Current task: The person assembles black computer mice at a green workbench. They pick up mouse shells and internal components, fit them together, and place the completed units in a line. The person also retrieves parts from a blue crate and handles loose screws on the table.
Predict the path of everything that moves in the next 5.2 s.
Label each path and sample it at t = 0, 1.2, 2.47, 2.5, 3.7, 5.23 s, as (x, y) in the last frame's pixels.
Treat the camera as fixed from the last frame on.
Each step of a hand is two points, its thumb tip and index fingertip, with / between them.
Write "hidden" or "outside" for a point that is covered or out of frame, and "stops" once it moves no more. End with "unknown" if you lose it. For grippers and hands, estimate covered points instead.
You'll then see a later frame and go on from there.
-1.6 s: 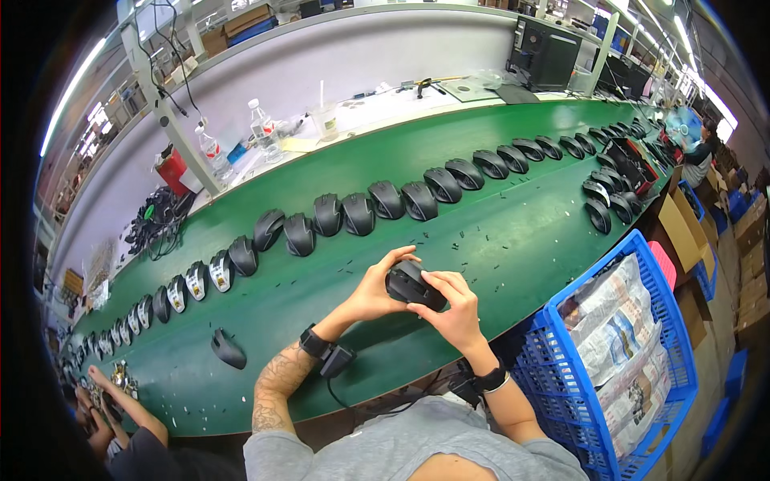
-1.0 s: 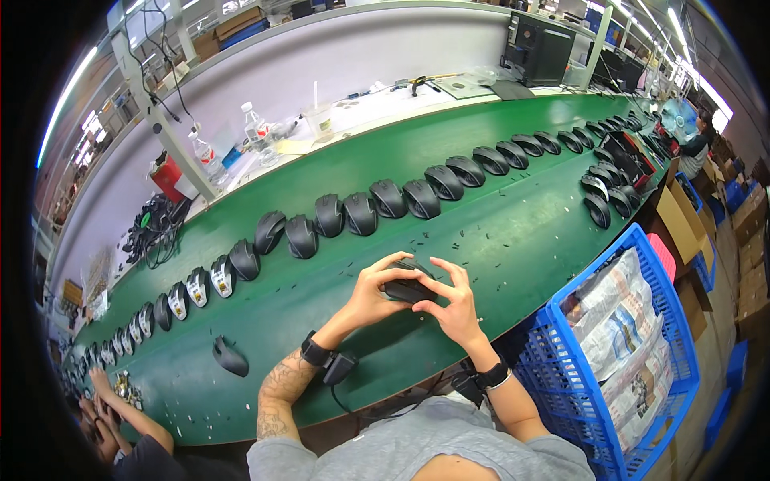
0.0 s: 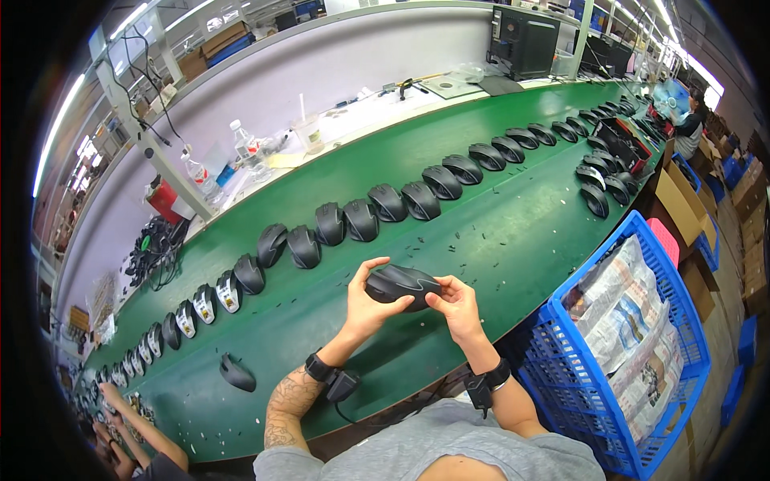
black computer mouse: (402, 287) (411, 280) (307, 228) (305, 228) (286, 249) hidden
large newspaper sheet: (628, 337) (628, 337) (628, 337) (628, 337) (628, 337) (667, 442)
left hand: (412, 299)/(390, 261) (378, 267)/(401, 274) (298, 240)/(285, 232) (299, 241)/(285, 236) (262, 251)/(246, 252) (464, 322)/(482, 295)
right hand: (425, 294)/(428, 280) (446, 266)/(430, 279) (310, 227)/(323, 209) (305, 228)/(318, 211) (439, 296)/(441, 256) outside/(651, 477)

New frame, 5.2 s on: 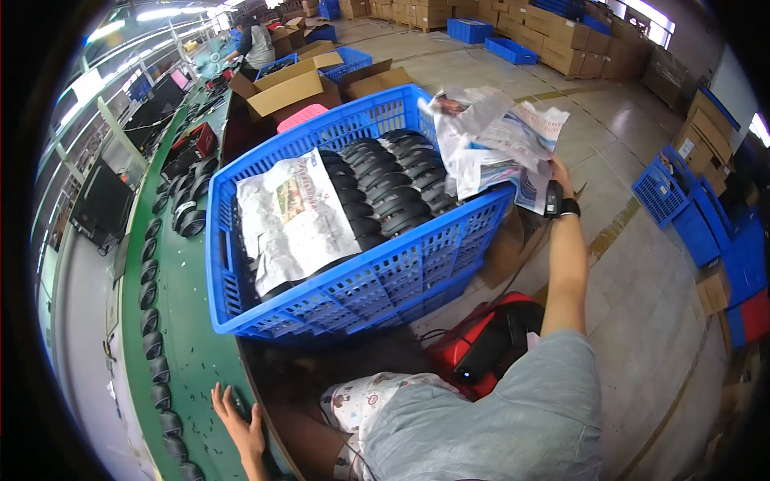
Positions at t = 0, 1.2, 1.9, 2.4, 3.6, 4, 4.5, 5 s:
large newspaper sheet: (496, 142) (498, 171) hidden hidden hidden hidden hidden hidden
newspaper sheet: (295, 219) (295, 219) (293, 218) (284, 220) (503, 143) hidden hidden hidden
stack of black mouse shells: hidden hidden hidden hidden (262, 239) (262, 239) (290, 239) (286, 267)
stack of black mouse shells: hidden hidden hidden hidden (300, 212) (300, 212) (307, 204) (309, 230)
left hand: (254, 410)/(228, 389) (255, 417)/(230, 403) (262, 404)/(237, 391) (261, 406)/(238, 393) (258, 404)/(235, 390) (236, 235)/(224, 216) (283, 214)/(254, 188) (280, 239)/(265, 221)
right hand: (547, 153)/(540, 156) (547, 176)/(549, 178) (338, 207)/(356, 200) (312, 208)/(329, 188) (536, 176)/(534, 187) (297, 187)/(304, 169) (293, 203)/(297, 171) (306, 235)/(303, 204)

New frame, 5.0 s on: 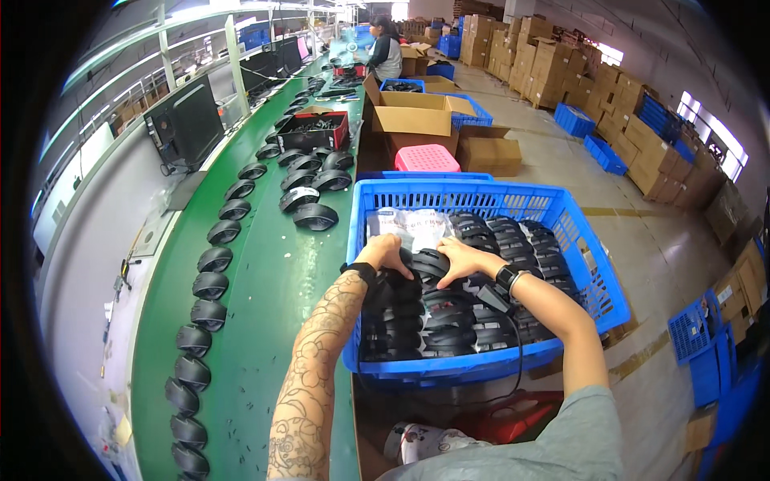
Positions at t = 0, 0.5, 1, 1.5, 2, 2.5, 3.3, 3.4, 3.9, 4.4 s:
stack of black mouse shells: (391, 303) (385, 317) (383, 324) (389, 340) (390, 340) (392, 339) (285, 341) (242, 413) outside outside
stack of black mouse shells: (438, 283) (445, 312) (445, 322) (450, 324) (451, 332) (455, 333) (448, 331) (441, 333) (448, 325) (450, 304)
left hand: (407, 280)/(390, 251) (412, 297)/(382, 284) (388, 334)/(383, 294) (394, 360)/(393, 341) (387, 359)/(395, 341) (384, 355)/(393, 345) (281, 409)/(282, 308) (251, 468)/(224, 375) outside unknown
right hand: (440, 289)/(439, 255) (448, 304)/(448, 290) (475, 341)/(456, 320) (472, 333)/(458, 330) (476, 339)/(454, 338) (480, 338)/(459, 341) (475, 335)/(452, 339) (472, 335)/(450, 339) (469, 326)/(461, 327) (470, 303)/(456, 299)

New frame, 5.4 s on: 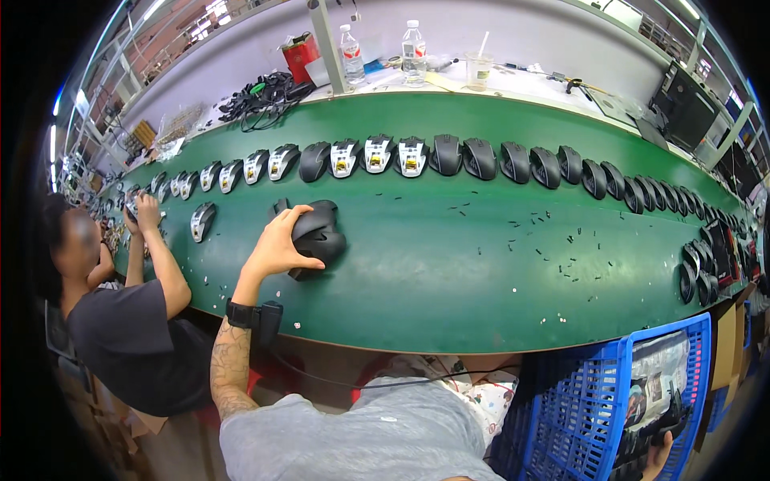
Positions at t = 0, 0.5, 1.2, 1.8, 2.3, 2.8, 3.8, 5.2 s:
stack of black mouse shells: (315, 236) (265, 250) (272, 239) hidden hidden hidden hidden hidden
stack of black mouse shells: (656, 430) (648, 297) (596, 244) stops
small bunch of black mouse shells: hidden hidden hidden (604, 434) (602, 429) (692, 324) (611, 268) (611, 268)
stack of black mouse shells: (646, 436) (646, 436) (646, 436) (646, 436) (646, 436) (646, 436) (646, 436) (627, 447)
left hand: (322, 265)/(311, 210) (275, 268)/(251, 222) (289, 249)/(268, 209) (453, 276)/(475, 238) (485, 327)/(514, 306) (490, 344)/(515, 312) (575, 303)/(609, 272) (582, 304)/(598, 275)
right hand: (665, 434)/(666, 423) (632, 330)/(648, 295) (637, 354)/(656, 319) (598, 432)/(614, 437) (600, 421)/(621, 420) (695, 319)/(704, 310) (635, 280)/(646, 263) (640, 438)/(664, 437)

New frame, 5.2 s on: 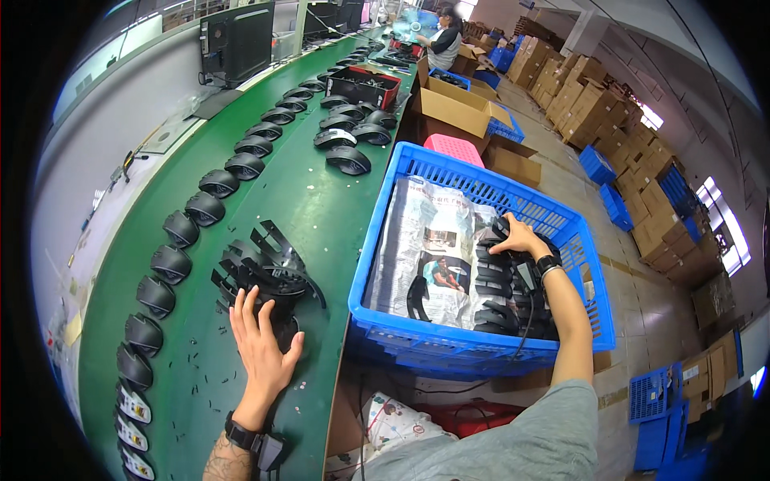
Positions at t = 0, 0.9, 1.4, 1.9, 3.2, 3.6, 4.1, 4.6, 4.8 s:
stack of black mouse shells: (494, 271) (496, 289) (501, 298) (500, 302) (500, 309) (503, 305) (462, 223) (297, 224) (296, 225)
right hand: (491, 251)/(504, 218) (496, 283)/(490, 255) (498, 298)/(497, 286) (492, 313)/(483, 297) (502, 327)/(494, 316) (506, 323)/(497, 310) (478, 239)/(451, 199) (292, 251)/(303, 196) (280, 257)/(303, 181)

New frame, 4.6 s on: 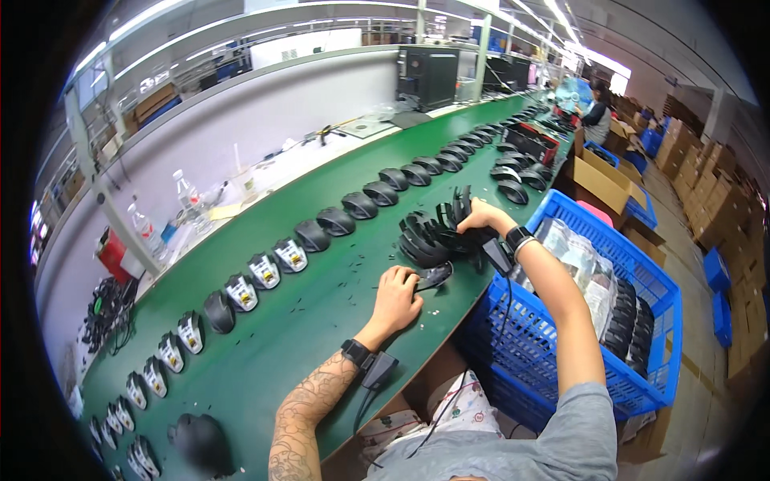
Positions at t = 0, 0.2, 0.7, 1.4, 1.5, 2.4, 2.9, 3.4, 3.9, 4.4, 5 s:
black mouse top shell: (432, 277) (431, 274) (369, 258) (313, 262) (312, 258) (330, 235) (323, 258) (307, 261) (309, 258) (316, 262) (317, 253)
mouse body with white insert: (289, 255) (289, 255) (289, 255) (289, 255) (289, 255) (292, 248) (313, 255) (303, 258) (307, 255) (315, 260) (317, 251)
left hand: (419, 295)/(418, 281) (416, 290)/(416, 277) (369, 255)/(370, 248) (292, 253)/(299, 256) (290, 249)/(297, 252) (295, 253)/(280, 249) (310, 257)/(307, 250) (320, 264)/(297, 255) (313, 259)/(301, 248) (286, 257)/(301, 256) (299, 244)/(306, 247)
right hand: (458, 234)/(475, 203) (450, 232)/(479, 192) (387, 264)/(359, 240) (324, 279)/(309, 242) (323, 274)/(310, 237) (333, 251)/(337, 221) (328, 273)/(332, 245) (324, 278)/(322, 243) (338, 257)/(336, 265) (336, 251)/(337, 263) (378, 300)/(371, 270)

